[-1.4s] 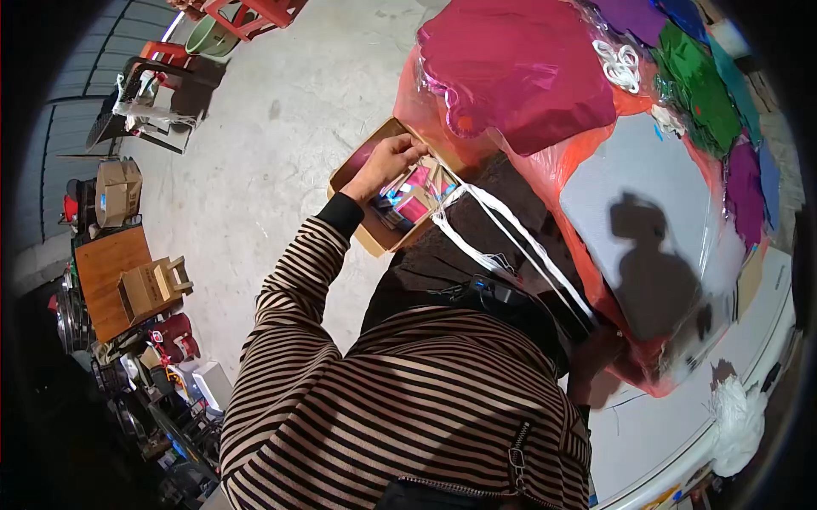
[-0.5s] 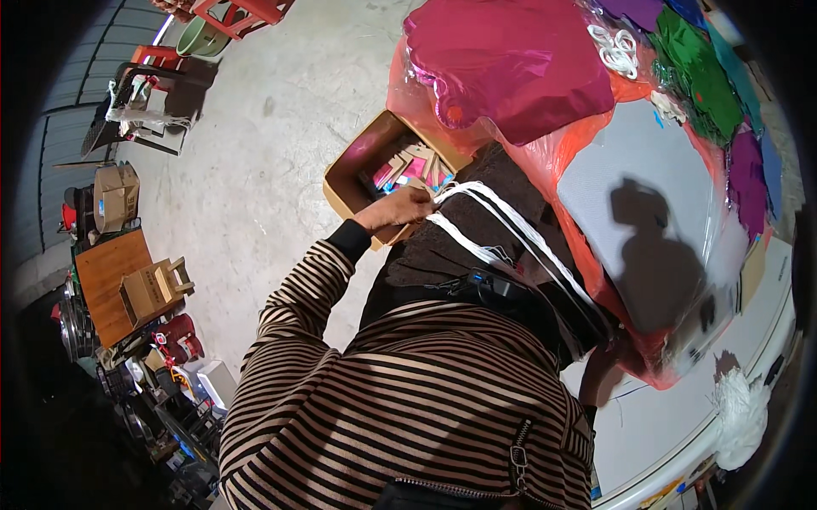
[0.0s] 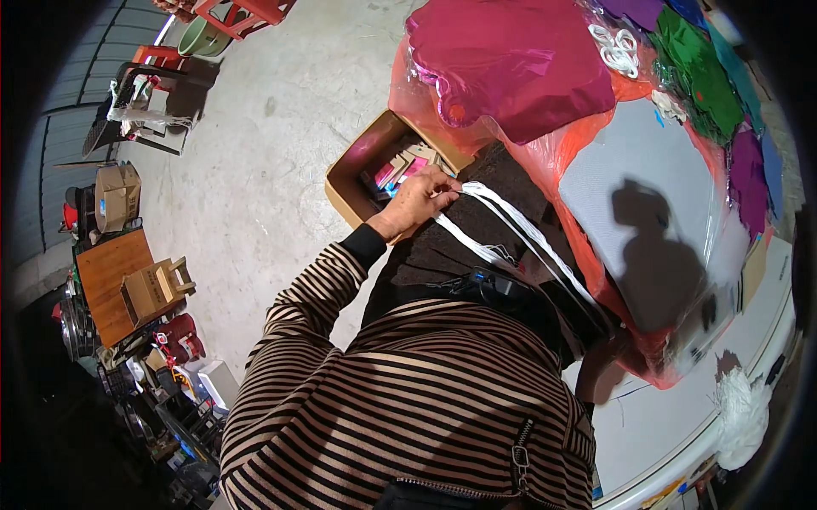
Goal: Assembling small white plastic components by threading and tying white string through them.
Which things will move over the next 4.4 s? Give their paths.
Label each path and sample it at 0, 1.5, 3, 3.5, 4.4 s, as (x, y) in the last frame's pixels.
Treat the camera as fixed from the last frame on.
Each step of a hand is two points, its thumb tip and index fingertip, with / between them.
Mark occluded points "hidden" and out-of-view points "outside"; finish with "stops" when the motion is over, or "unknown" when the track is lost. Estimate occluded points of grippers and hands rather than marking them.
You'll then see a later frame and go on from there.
white string: hidden hidden (417, 176) (482, 222) (308, 144)
left hand: (454, 198)/(454, 189) (432, 172)/(423, 175) (411, 151)/(418, 168) (404, 141)/(422, 140) (87, 70)/(87, 65)
right hand: (609, 334)/(622, 326) (600, 325)/(620, 312) (587, 314)/(610, 304) (586, 312)/(608, 301) (591, 306)/(607, 296)

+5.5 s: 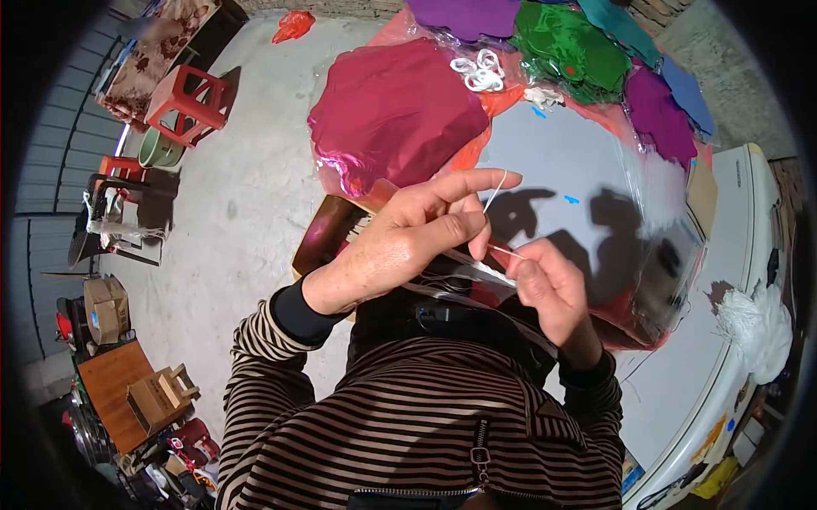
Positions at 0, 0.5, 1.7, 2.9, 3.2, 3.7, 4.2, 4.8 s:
white string: (493, 199) (526, 226) (480, 226) hidden (580, 195) (646, 241) (658, 222) (658, 242)
left hand: (478, 219)/(516, 182) (513, 234)/(538, 222) (468, 231)/(479, 222) unknown
right hand: (520, 263)/(513, 271) (496, 262)/(492, 261) (485, 233)/(476, 225) (485, 270)/(479, 251) (538, 254)/(523, 225) (640, 277)/(636, 263) (638, 286)/(636, 283) (644, 291)/(640, 288)

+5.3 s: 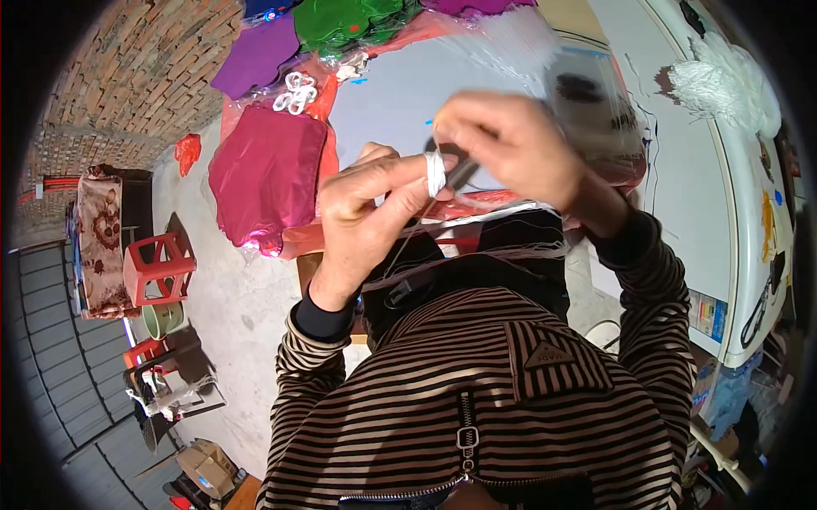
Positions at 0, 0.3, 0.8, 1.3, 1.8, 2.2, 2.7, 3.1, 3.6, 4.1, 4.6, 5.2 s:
white string: (435, 173) (442, 180) (413, 145) (424, 175) (393, 183) (400, 180) (324, 161) (277, 152) hidden hidden hidden hidden
left hand: (425, 172)/(432, 145) (429, 180)/(437, 157) (416, 162)/(422, 141) (413, 177)/(425, 161) (386, 185)/(407, 170) (394, 186)/(409, 176) (381, 219)/(383, 204) (278, 167)/(269, 151) (343, 285)/(336, 275) (297, 289)/(296, 287) (350, 287)/(344, 285) (298, 294)/(299, 293)
right hand: (446, 151)/(449, 155) (441, 172)/(438, 175) (425, 218)/(432, 215) (422, 176)/(417, 179) (434, 161)/(424, 163) (417, 179)/(407, 186) (390, 178)/(392, 188) (390, 228)/(384, 235) (489, 251)/(484, 230) (494, 241)/(498, 213) stops

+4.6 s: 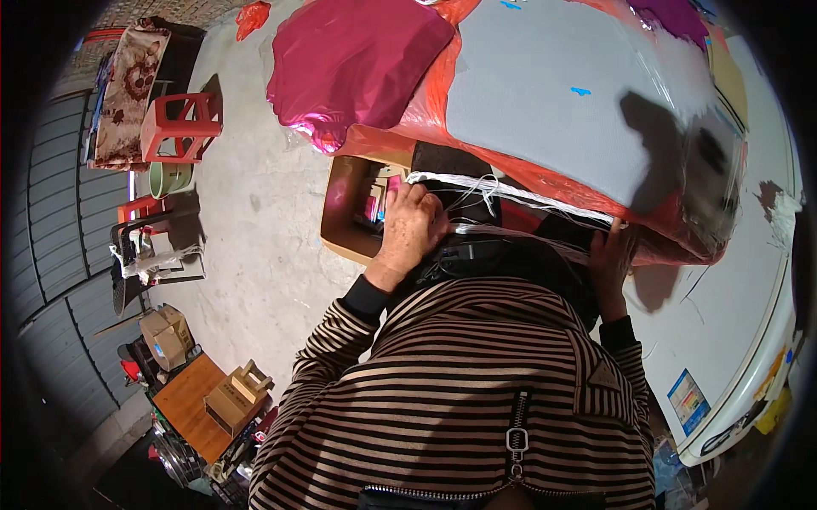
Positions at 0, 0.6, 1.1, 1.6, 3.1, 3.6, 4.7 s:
white string: hidden (410, 213) (365, 209) (371, 199) (337, 213) (261, 207) (619, 200)
bundle of long white strings: (500, 190) (500, 190) (488, 186) (463, 179) (462, 185) (469, 189) (689, 231)
left hand: (439, 211)/(432, 206) (370, 196)/(371, 194) (321, 202)/(331, 193) (350, 200)/(350, 188) (303, 213)/(305, 220) (90, 233)/(93, 227) (597, 199)/(597, 214)
right hand: (598, 234)/(618, 215) (598, 234)/(619, 214) (570, 224)/(572, 201) (593, 185)/(598, 168) (592, 226)/(611, 211) (593, 228)/(608, 211) (663, 202)/(624, 205)

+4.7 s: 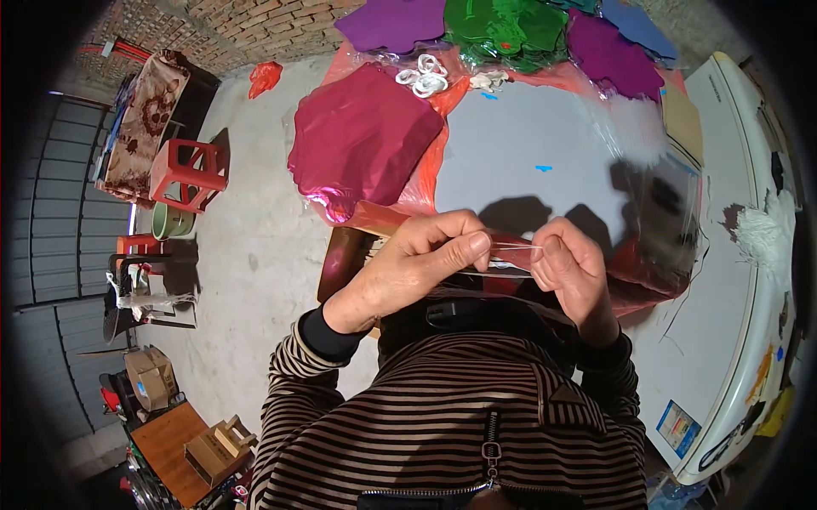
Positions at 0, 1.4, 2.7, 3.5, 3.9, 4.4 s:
white string: (511, 246) (498, 227) (505, 212) (514, 205) (519, 201) (517, 217)
left hand: (485, 245)/(493, 254) (490, 220)/(501, 206) (500, 210)/(507, 198) (512, 213)/(521, 201) (516, 211)/(524, 197) (509, 219)/(519, 206)
right hand: (546, 243)/(526, 250) (503, 241)/(497, 242) (516, 233)/(511, 233) (509, 246)/(507, 244) (522, 248)/(518, 245) (517, 238)/(513, 238)

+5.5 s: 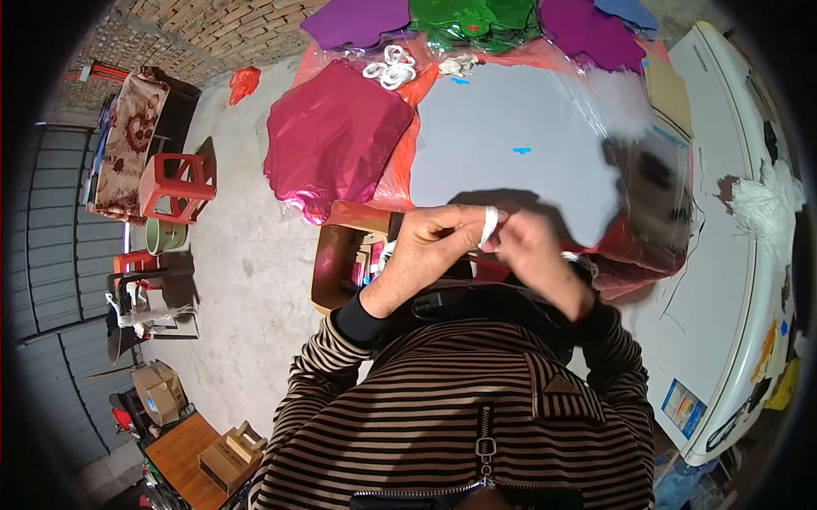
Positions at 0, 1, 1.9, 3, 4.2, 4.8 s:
bundle of long white strings: (475, 255) (475, 255) (475, 255) (415, 250) (401, 255) (400, 256)
left hand: (484, 230)/(497, 216) (480, 222)/(497, 224) (410, 176)/(409, 168) (373, 254)/(369, 246) (353, 298)/(352, 297) (329, 269)/(327, 268)
right hand: (493, 228)/(488, 230) (495, 230)/(485, 231) (468, 229)/(463, 230) (545, 243)/(553, 228) (542, 244)/(555, 230) (535, 250)/(550, 233)

